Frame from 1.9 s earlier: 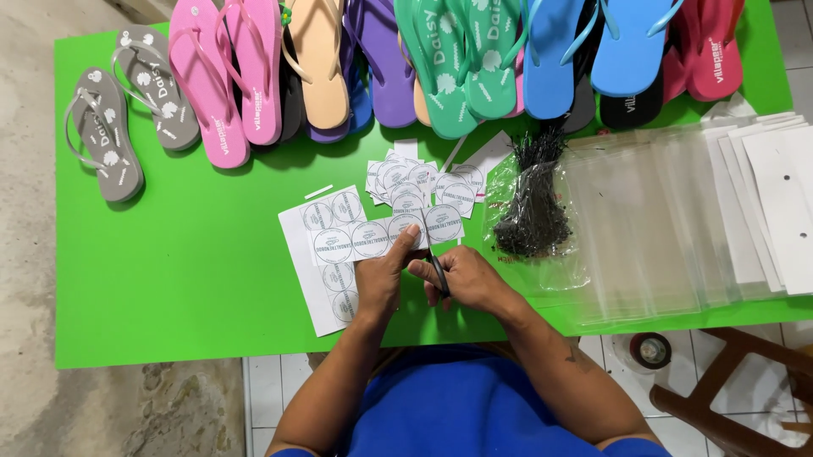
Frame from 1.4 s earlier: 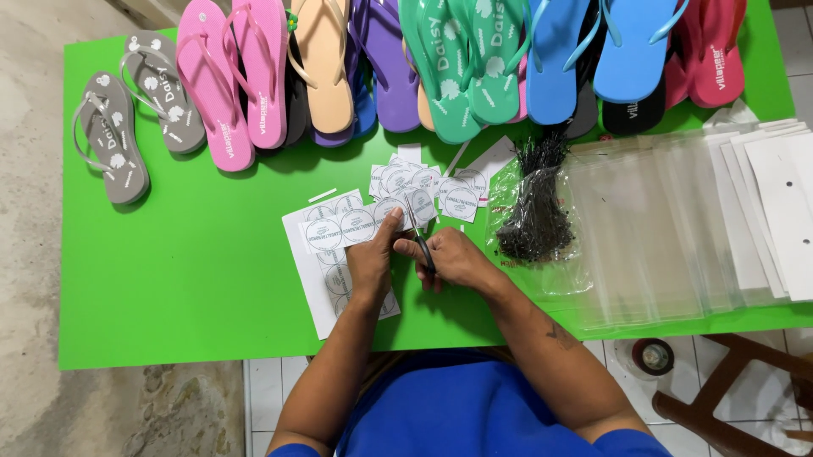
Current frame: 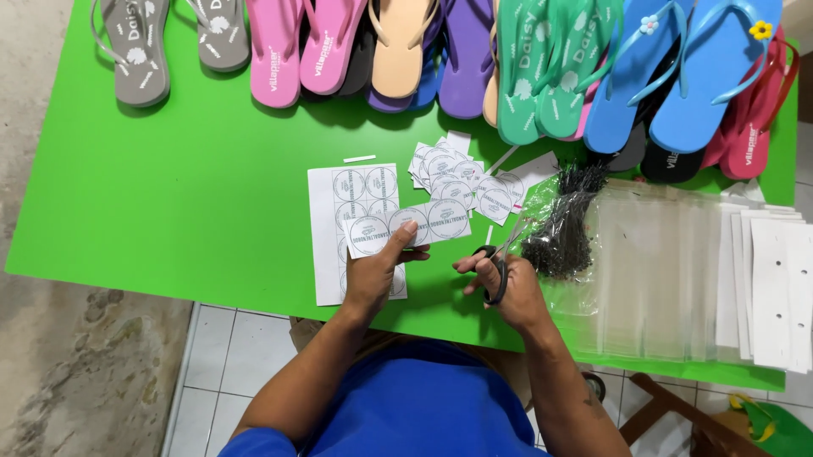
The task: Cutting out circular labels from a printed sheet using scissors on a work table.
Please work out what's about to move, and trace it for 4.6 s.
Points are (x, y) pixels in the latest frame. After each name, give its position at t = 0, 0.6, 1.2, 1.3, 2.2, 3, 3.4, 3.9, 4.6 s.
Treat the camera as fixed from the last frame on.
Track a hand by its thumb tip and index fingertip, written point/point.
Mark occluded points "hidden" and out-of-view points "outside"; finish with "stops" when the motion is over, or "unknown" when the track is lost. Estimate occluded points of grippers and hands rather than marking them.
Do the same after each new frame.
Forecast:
black-handled scissors: (497, 260) (456, 290) stops
paper strip of round labels: (406, 228) (429, 230) (435, 237) (435, 238) (433, 237) (432, 238) (435, 237) stops
left hand: (414, 228)/(411, 220) (437, 233)/(433, 222) (443, 241)/(433, 230) (443, 242)/(433, 231) (442, 239)/(432, 226) (444, 236)/(435, 223) (445, 244)/(434, 235) (450, 241)/(437, 234) (456, 244)/(436, 230)
right hand: (475, 255)/(463, 268) (429, 298)/(435, 308) (433, 297)/(437, 311) (432, 296)/(436, 310) (431, 290)/(436, 318) (430, 293)/(441, 323) stops

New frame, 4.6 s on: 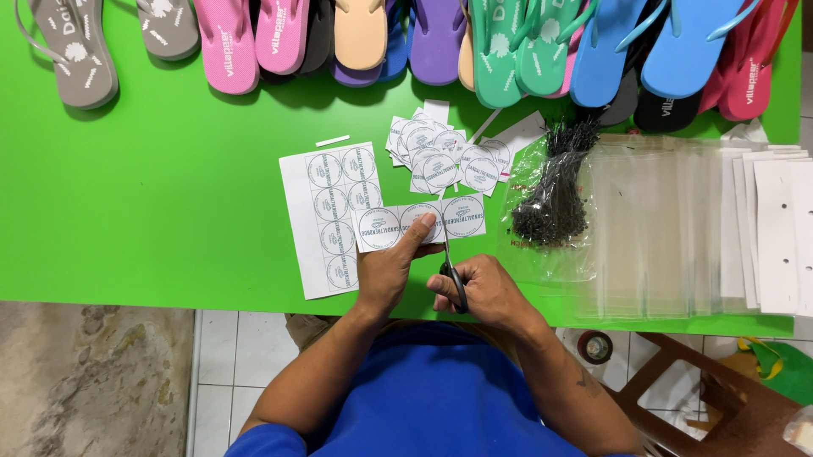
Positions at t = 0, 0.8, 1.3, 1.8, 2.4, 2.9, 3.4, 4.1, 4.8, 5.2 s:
black-handled scissors: (451, 269) (450, 269) (452, 271) (452, 270) (451, 265) (451, 265) (447, 255) (448, 260) (485, 284) (526, 265)
paper strip of round labels: (420, 223) (421, 226) (422, 228) (424, 229) (423, 227) (424, 229) (418, 218) (403, 230) (425, 256) (450, 260)
square paper label with round logo: hidden hidden hidden hidden hidden hidden (460, 212) (442, 173) stops
left hand: (441, 223)/(420, 209) (440, 226)/(423, 211) (447, 232)/(425, 213) (446, 229)/(422, 211) (440, 223)/(419, 208) (441, 225)/(418, 211) (442, 219)/(420, 210) (452, 232)/(442, 227) (456, 273)/(441, 259) (449, 256)/(439, 256)
right hand: (423, 280)/(436, 307) (422, 277)/(436, 303) (422, 280)/(437, 309) (423, 275)/(436, 303) (421, 272)/(436, 301) (421, 269)/(435, 299) (417, 255)/(433, 288) (418, 258)/(437, 295) (449, 296)/(448, 295) (487, 268)/(492, 277)

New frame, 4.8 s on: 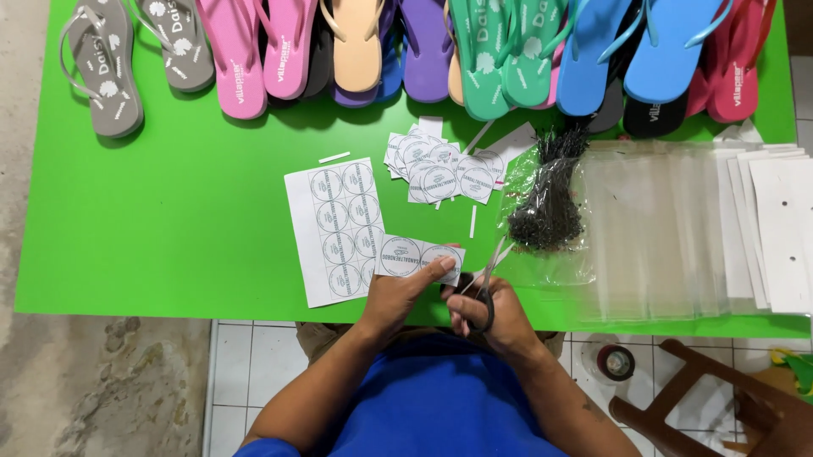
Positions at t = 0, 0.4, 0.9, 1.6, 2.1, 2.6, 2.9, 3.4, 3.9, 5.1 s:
black-handled scissors: (481, 287) (519, 267) (467, 312) (450, 294) (451, 297) (450, 298) (450, 298) (449, 293) (450, 291) (456, 290)
paper strip of round labels: (420, 260) (443, 262) (433, 239) (435, 242) (436, 248) (434, 251) (433, 249) (433, 242) (436, 239) (446, 243)
left hand: (450, 275)/(437, 264) (442, 258)/(433, 259) (426, 235)/(421, 234) (430, 236)/(424, 236) (431, 242)/(425, 241) (430, 245)/(424, 244) (429, 244)/(423, 243) (429, 237)/(423, 238) (433, 234)/(426, 235) (439, 238)/(432, 242)
right hand: (446, 299)/(447, 300) (482, 270)/(487, 279) (448, 323)/(447, 332) (424, 298)/(443, 314) (426, 304)/(443, 321) (424, 307)/(446, 325) (424, 304)/(439, 325) (425, 298)/(438, 321) (425, 295)/(441, 323) (429, 295)/(447, 325)

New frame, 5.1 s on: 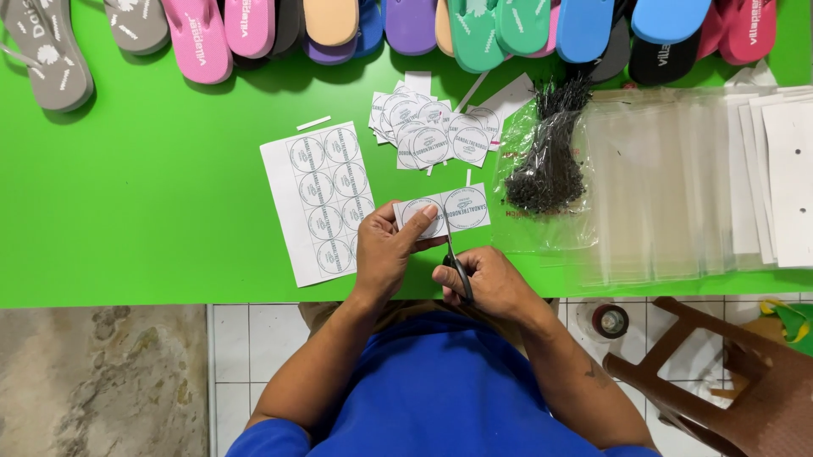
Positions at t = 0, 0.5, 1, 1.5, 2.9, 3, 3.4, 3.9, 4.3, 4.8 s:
black-handled scissors: (455, 261) (451, 263) (452, 263) (454, 264) (450, 259) (451, 258) (453, 255) (452, 210) (472, 195) (483, 203)
paper strip of round labels: (442, 212) (436, 215) (436, 214) (437, 217) (436, 218) (437, 217) (441, 216) (422, 171) (412, 179) (443, 197)
square paper label with round logo: hidden hidden hidden hidden hidden hidden (468, 212) (467, 165) (450, 163) (450, 163)
left hand: (435, 207)/(427, 211) (428, 210)/(422, 214) (430, 210)/(424, 214) (431, 208)/(423, 215) (429, 210)/(421, 218) (431, 210)/(424, 217) (438, 207)/(428, 214) (436, 157)/(428, 164) (430, 168)/(418, 164) (431, 196)/(416, 165)
right hand: (427, 268)/(446, 298) (425, 273)/(445, 299) (426, 273)/(446, 302) (427, 274)/(448, 302) (422, 266)/(443, 296) (423, 268)/(443, 298) (423, 260)/(441, 290) (424, 207)/(444, 244) (433, 200)/(443, 209) (441, 209)/(452, 212)

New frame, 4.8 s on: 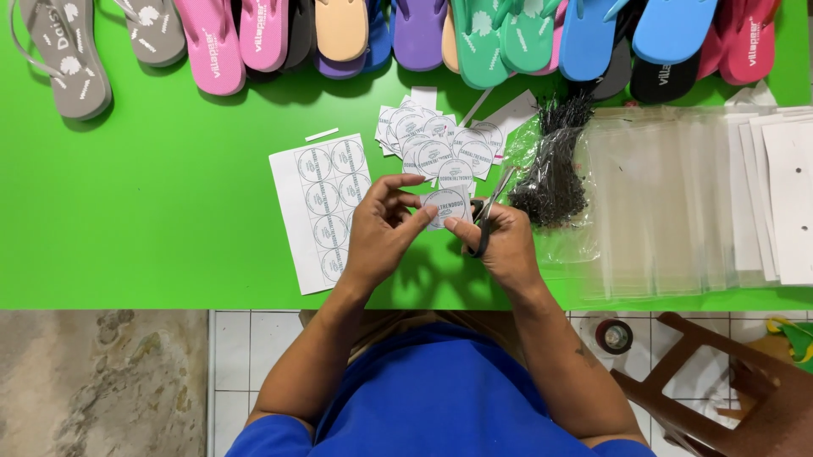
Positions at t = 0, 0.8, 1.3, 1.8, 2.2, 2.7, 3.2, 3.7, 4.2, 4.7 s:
black-handled scissors: (485, 216) (466, 236) (457, 264) stops
paper strip of round labels: (446, 209) (421, 188) (429, 201) (433, 206) (431, 207) (431, 207) (429, 207) (429, 206) (426, 208) (430, 216)
left hand: (434, 208)/(420, 178) (418, 195)/(416, 201) (420, 209)/(411, 217) (425, 212)/(418, 218) (424, 213)/(418, 219) (423, 214)/(417, 220) (422, 213)/(414, 220) (421, 211)/(413, 218) (426, 207)/(422, 210) (439, 213)/(433, 216)
right hand: (444, 220)/(454, 224) (445, 234)/(438, 256) (437, 267)/(442, 285) (435, 264)/(444, 288) (434, 263)/(442, 288) (433, 261)/(442, 288) (431, 261)/(441, 292) (429, 261)/(439, 294) (428, 264)/(443, 294) (432, 267)/(447, 296)

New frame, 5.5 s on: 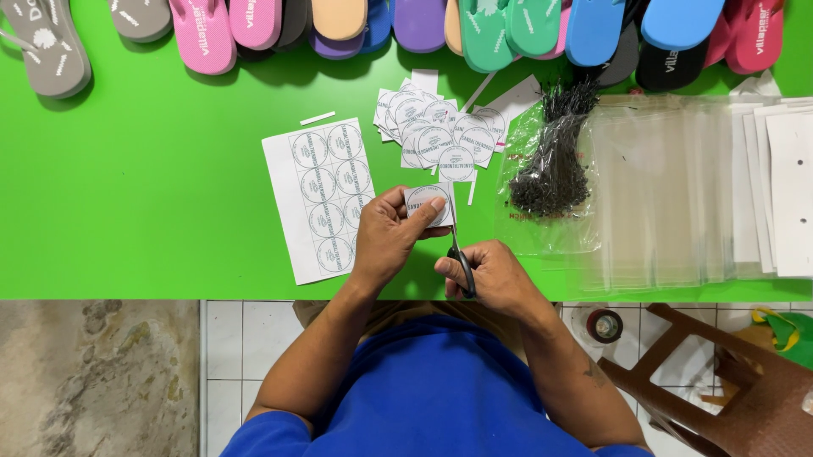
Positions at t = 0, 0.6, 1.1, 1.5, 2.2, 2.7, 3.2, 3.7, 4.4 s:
black-handled scissors: (459, 254) (460, 253) (460, 252) (460, 251) (460, 251) (463, 251) (462, 251) (465, 246) (483, 247)
paper strip of round labels: (429, 206) (432, 210) (431, 210) (432, 212) (433, 212) (436, 217) (435, 218) (432, 216) (442, 140)
left hand: (438, 202)/(432, 206) (444, 205)/(437, 208) (442, 206)/(436, 207) (443, 201)/(438, 201) (444, 200)/(439, 201) (444, 208)/(439, 207) (443, 209)/(437, 208) (446, 206)/(441, 205) (437, 125)/(425, 109)
right hand: (431, 259)/(447, 290) (432, 255)/(446, 285) (431, 256)/(447, 287) (431, 257)/(447, 288) (431, 256)/(449, 287) (432, 255)/(448, 286) (433, 254)/(449, 286) (436, 252)/(449, 286) (453, 253)/(468, 272)

